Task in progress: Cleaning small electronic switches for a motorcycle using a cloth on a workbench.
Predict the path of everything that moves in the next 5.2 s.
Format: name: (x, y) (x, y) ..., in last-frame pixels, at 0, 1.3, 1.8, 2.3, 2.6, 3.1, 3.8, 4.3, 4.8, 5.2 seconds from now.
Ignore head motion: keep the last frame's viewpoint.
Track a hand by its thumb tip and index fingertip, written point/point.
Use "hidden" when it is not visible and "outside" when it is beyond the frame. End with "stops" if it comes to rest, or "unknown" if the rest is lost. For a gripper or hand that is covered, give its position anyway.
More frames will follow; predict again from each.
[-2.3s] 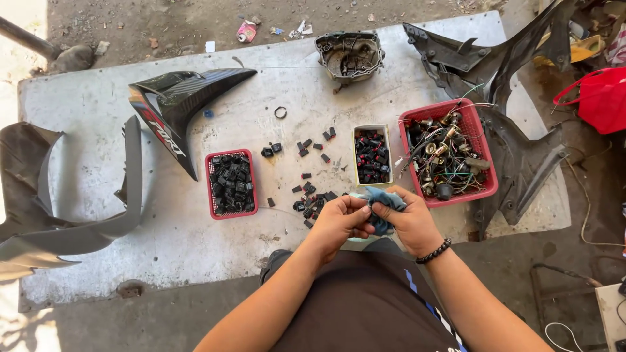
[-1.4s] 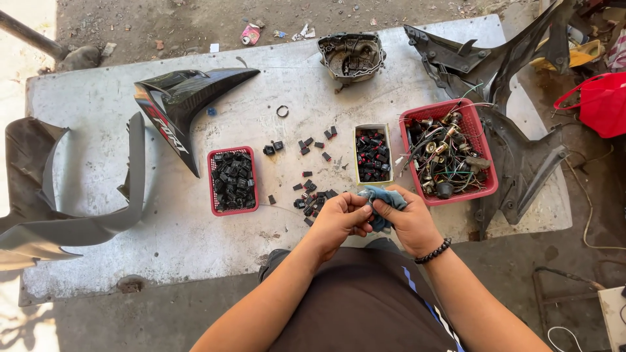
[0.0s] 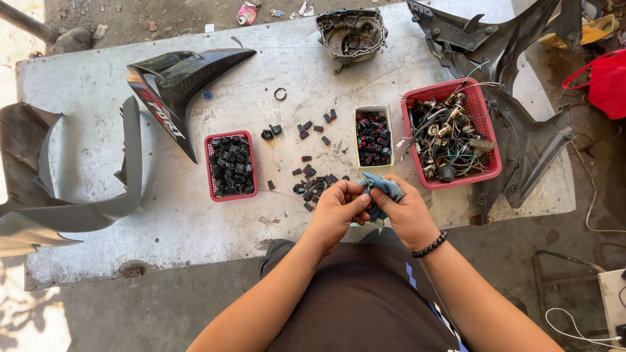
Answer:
black switch with red button: hidden hidden (370, 190) hidden hidden hidden hidden (352, 172) stops
left hand: (366, 196)/(364, 191) (367, 195)/(365, 189) (370, 191)/(368, 186) (370, 190)/(368, 182) (369, 192)/(367, 185) (365, 188)/(363, 179) (365, 194)/(366, 191) (344, 176)/(349, 164) (365, 188)/(370, 193) (342, 173)/(355, 184)
right hand: (371, 185)/(372, 190) (371, 185)/(373, 186) (376, 183)/(376, 185) (377, 183)/(384, 182) (373, 183)/(377, 184) (370, 177)/(368, 189) (372, 172)/(374, 194) (377, 173)/(368, 171) (365, 183)/(370, 183) (377, 170)/(376, 173)

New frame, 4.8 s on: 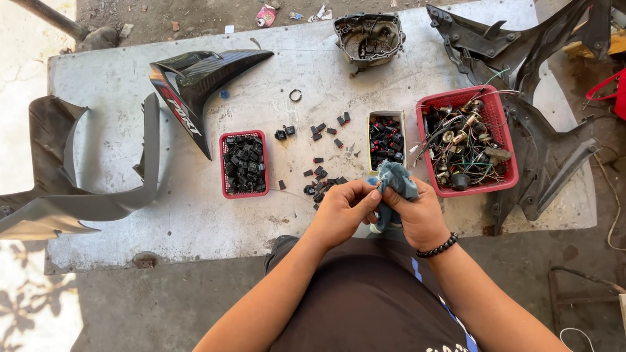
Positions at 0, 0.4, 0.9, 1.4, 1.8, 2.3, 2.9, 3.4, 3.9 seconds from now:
blue patterned cloth: (392, 190) (394, 187) (386, 192) (394, 191) (389, 195) (389, 190) (395, 190) (398, 192) (384, 200)
black switch with red button: (366, 178) (366, 178) (369, 181) (371, 183) (371, 185) (371, 188) (370, 192) (376, 187) hidden
left hand: (376, 192)/(381, 198) (355, 177)/(367, 188) (369, 188)/(379, 206) (366, 186)/(377, 207) (372, 193)/(377, 217) (369, 187)/(372, 214) (361, 183)/(372, 206) (367, 186)/(377, 210) (373, 188)/(378, 213)
right hand: (377, 187)/(382, 188) (390, 176)/(388, 179) (372, 192)/(377, 191) (387, 180)/(385, 193) (376, 194)/(379, 196) (380, 191)/(381, 193) (382, 184)/(388, 185) (413, 168)/(404, 177) (374, 195)/(377, 184)

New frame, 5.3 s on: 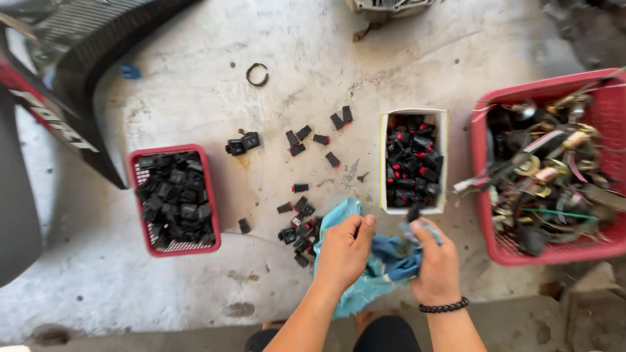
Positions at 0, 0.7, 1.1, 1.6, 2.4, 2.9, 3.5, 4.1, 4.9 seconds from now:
blue patterned cloth: (372, 262) (357, 250) (374, 257) (364, 247) (353, 268) (369, 258) (355, 242) (367, 245) (368, 288)
black switch with red button: (414, 212) (458, 157) (458, 157) (458, 157) (458, 157) (458, 157) (458, 157) (435, 166) hidden
black switch with red button: (333, 159) (340, 178) (378, 214) (374, 238) (434, 222) (441, 203) hidden hidden hidden
white and yellow cardboard box of switches: (413, 161) (413, 161) (413, 161) (413, 161) (413, 174) (402, 152) (402, 152) (402, 152) (387, 164)
left hand: (371, 220)/(368, 239) (346, 188)/(338, 175) (371, 222)/(377, 215) (385, 241)/(383, 233) (436, 229)/(434, 222) (444, 212)/(440, 203) (454, 185)/(440, 165) (433, 191)/(425, 165) (371, 228)/(352, 208)
right hand: (419, 230)/(414, 219) (391, 204)/(385, 203) (400, 223)/(400, 210) (395, 236)/(385, 227) (443, 216)/(435, 218) (446, 200)/(440, 199) (452, 184)/(456, 178) (434, 189)/(435, 175) (380, 223)/(390, 207)

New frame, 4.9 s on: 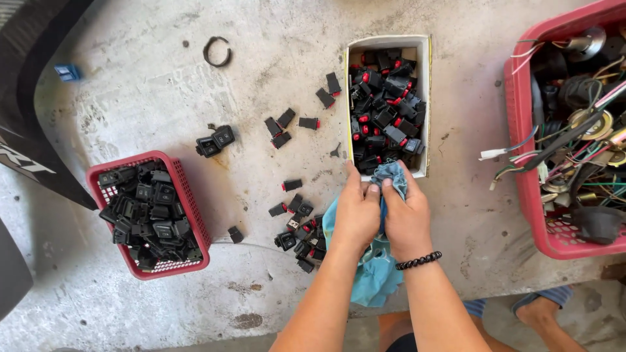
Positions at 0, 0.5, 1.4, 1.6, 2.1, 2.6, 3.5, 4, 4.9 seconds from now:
blue patterned cloth: (374, 259) (354, 240) outside outside outside outside outside outside outside
black switch with red button: hidden (409, 199) outside hidden hidden hidden outside outside hidden
white and yellow cardboard box of switches: (387, 108) (432, 118) (502, 166) stops
left hand: (373, 189)/(350, 166) (406, 208)/(384, 179) outside outside outside outside outside outside outside
right hand: (384, 183)/(395, 162) (425, 198)/(431, 184) outside outside outside outside outside unknown

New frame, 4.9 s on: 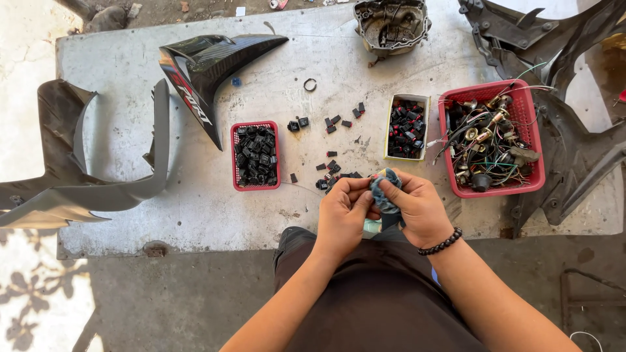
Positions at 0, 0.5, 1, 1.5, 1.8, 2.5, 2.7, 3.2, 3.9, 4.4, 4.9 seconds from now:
blue patterned cloth: (385, 199) (383, 195) (383, 196) (383, 198) (382, 197) (378, 201) (376, 204) (385, 196) (376, 197) (371, 205) (381, 191)
left hand: (369, 193)/(371, 183) (368, 190)/(370, 183) (369, 193)/(371, 185) (373, 194)/(373, 187) (373, 194)/(374, 189) (370, 197)/(372, 191) (369, 197)/(374, 190) (376, 188)/(378, 176) (375, 193)/(379, 190) (366, 194)/(370, 194) (371, 178)/(374, 177)
right hand: (380, 176)/(380, 182) (378, 182)/(385, 181) (381, 180)/(380, 184) (382, 184)/(381, 184) (383, 182)/(380, 185) (381, 184)/(379, 187) (380, 185)/(384, 188) (398, 166)/(381, 180) (380, 181)/(375, 186) (374, 180)/(371, 179) (381, 171)/(378, 168)

